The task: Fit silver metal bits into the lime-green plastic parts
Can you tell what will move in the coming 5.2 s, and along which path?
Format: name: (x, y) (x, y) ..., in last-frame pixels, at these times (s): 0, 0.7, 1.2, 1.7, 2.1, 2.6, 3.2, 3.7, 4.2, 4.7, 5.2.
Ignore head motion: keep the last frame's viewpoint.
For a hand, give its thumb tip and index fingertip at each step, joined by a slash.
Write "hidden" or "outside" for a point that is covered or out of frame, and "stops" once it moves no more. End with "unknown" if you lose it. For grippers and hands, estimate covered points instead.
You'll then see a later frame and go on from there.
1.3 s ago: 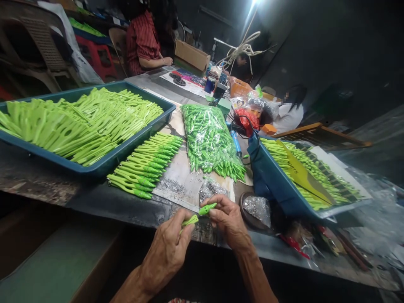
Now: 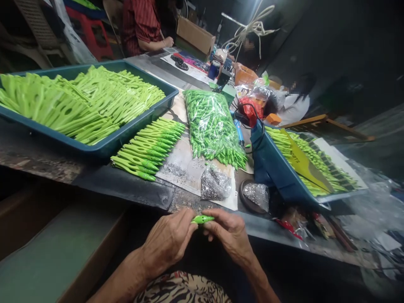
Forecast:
lime-green two-legged plastic body: (194, 221) (195, 230) hidden hidden hidden hidden hidden hidden hidden (169, 207) (194, 215)
green tapered plastic cap: (204, 219) (203, 229) (202, 229) (203, 230) (208, 234) (211, 230) (216, 224) (168, 182) (163, 181) (185, 195) (199, 208)
left hand: (194, 223)/(196, 224) (193, 234)/(194, 236) (190, 234)/(190, 239) (189, 233)/(191, 237) (193, 239)/(196, 238) (205, 246)/(204, 239) (205, 227)/(207, 223) (165, 187)/(170, 182) (161, 187)/(162, 179) (184, 203)/(183, 199) (204, 215)/(193, 216)
right hand: (205, 222)/(201, 215) (198, 232)/(195, 231) (196, 233)/(193, 229) (196, 234)/(193, 227) (200, 239)/(198, 234) (205, 243)/(205, 240) (211, 230)/(211, 217) (164, 186)/(157, 185) (162, 186)/(154, 186) (229, 184)/(223, 182) (224, 181)/(218, 181)

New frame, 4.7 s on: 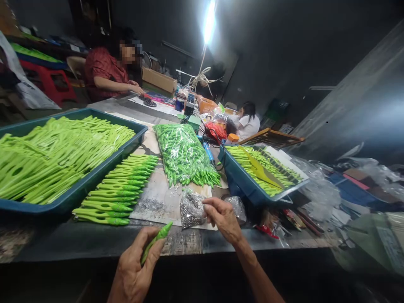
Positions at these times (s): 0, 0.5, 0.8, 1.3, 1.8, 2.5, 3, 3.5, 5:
lime-green two-legged plastic body: (148, 250) (177, 250) (183, 248) (181, 240) (177, 230) (172, 225) (171, 237) (172, 237) (165, 231)
green tapered plastic cap: (165, 231) (182, 240) (187, 236) (185, 230) (180, 221) (176, 209) (175, 209) (175, 211) (171, 217)
left hand: (164, 240)/(163, 236) (187, 246)/(177, 252) (188, 241)/(185, 248) (187, 235)/(183, 242) (183, 226)/(178, 230) (179, 213)/(173, 215) (178, 210)/(174, 215) (175, 215)/(172, 219) (171, 226)/(171, 226)
right hand: (206, 206)/(201, 206) (203, 204)/(198, 205) (203, 206)/(199, 207) (199, 209)/(194, 208) (198, 206)/(196, 207) (202, 201)/(200, 206) (195, 203)/(194, 210) (180, 216)/(177, 226) (172, 215)/(178, 213)

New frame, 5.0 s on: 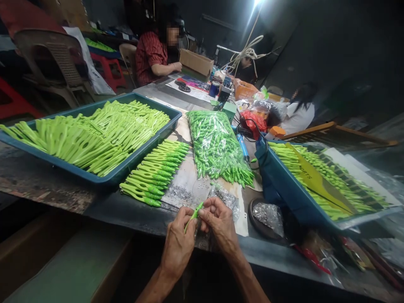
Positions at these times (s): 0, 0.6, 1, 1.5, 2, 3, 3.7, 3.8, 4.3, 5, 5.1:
lime-green two-legged plastic body: (191, 221) (196, 218) (197, 220) (199, 221) (200, 222) (202, 220) (200, 222) (198, 223) (200, 221) (183, 220) (178, 210)
green tapered plastic cap: (198, 210) (201, 210) (202, 213) (204, 215) (205, 216) (207, 213) (207, 213) (206, 212) (206, 214) (186, 219) (183, 209)
left hand: (197, 218)/(197, 217) (201, 218)/(199, 219) (200, 219)/(200, 221) (204, 220)/(201, 223) (205, 221)/(201, 223) (206, 220)/(204, 222) (203, 222)/(206, 222) (203, 221)/(204, 222) (203, 222)/(201, 223) (182, 221)/(186, 215) (175, 210)/(182, 201)
right hand: (199, 209)/(204, 207) (203, 212)/(204, 200) (202, 213)/(201, 205) (231, 202)/(225, 202) (225, 202)/(221, 204) (224, 208)/(222, 213) (210, 215)/(215, 225) (209, 213)/(216, 222) (204, 215)/(204, 209) (195, 217)/(184, 216) (194, 209)/(183, 208)

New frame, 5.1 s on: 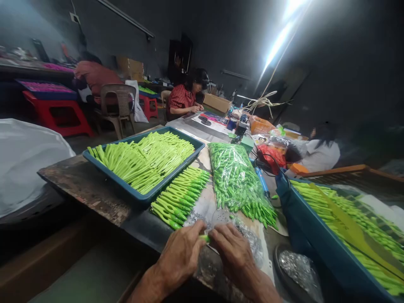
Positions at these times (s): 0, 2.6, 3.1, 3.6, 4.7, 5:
lime-green plastic leg with metal tip: hidden hidden hidden (312, 233) (253, 273) (242, 287)
right hand: (219, 240)/(207, 237) (368, 246)/(354, 243) (324, 225)/(327, 224) (326, 249)/(321, 238) (251, 278)/(247, 278) (239, 276)/(235, 260)

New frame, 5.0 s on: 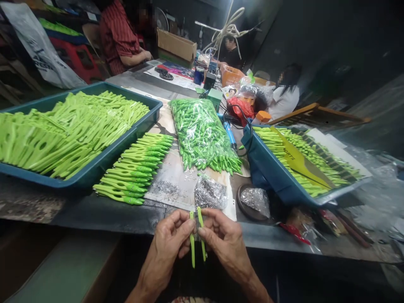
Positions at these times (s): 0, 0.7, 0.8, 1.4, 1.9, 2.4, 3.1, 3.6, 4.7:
lime-green plastic leg: (193, 239) (194, 243) (194, 243) (195, 253) (207, 233) (210, 226) (201, 219) (163, 201) (164, 203)
lime-green plastic leg with metal tip: (202, 234) (199, 242) (198, 243) (199, 253) (211, 234) (214, 226) (204, 221) (166, 202) (167, 204)
left hand: (195, 219)/(195, 227) (198, 223)/(195, 228) (198, 223)/(195, 229) (202, 226)/(194, 236) (213, 228)/(208, 237) (216, 227)/(209, 233) (204, 224)/(199, 224) (161, 207)/(163, 211) (165, 209)/(170, 203)
right hand: (198, 228)/(197, 214) (194, 234)/(194, 217) (194, 234)/(193, 217) (201, 221)/(194, 220) (214, 207)/(209, 207) (216, 202)/(212, 201) (211, 199)/(207, 196) (166, 197)/(165, 199) (169, 201)/(163, 206)

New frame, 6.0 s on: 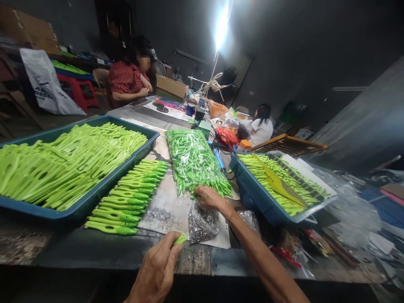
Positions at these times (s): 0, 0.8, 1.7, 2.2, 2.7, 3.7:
lime-green plastic leg: (180, 239) (182, 240) (184, 244) (184, 246) (180, 250) (177, 278)
lime-green plastic leg with metal tip: (182, 241) (184, 242) (186, 246) (186, 248) (182, 251) (179, 281)
green tapered plastic cap: hidden (196, 229) (197, 236) (195, 240) (190, 244) (188, 274)
left hand: (179, 243)/(184, 245) (184, 244)/(187, 243) (185, 248)/(188, 250) (182, 250)/(188, 250) (177, 256)/(184, 260) (172, 288)/(180, 284)

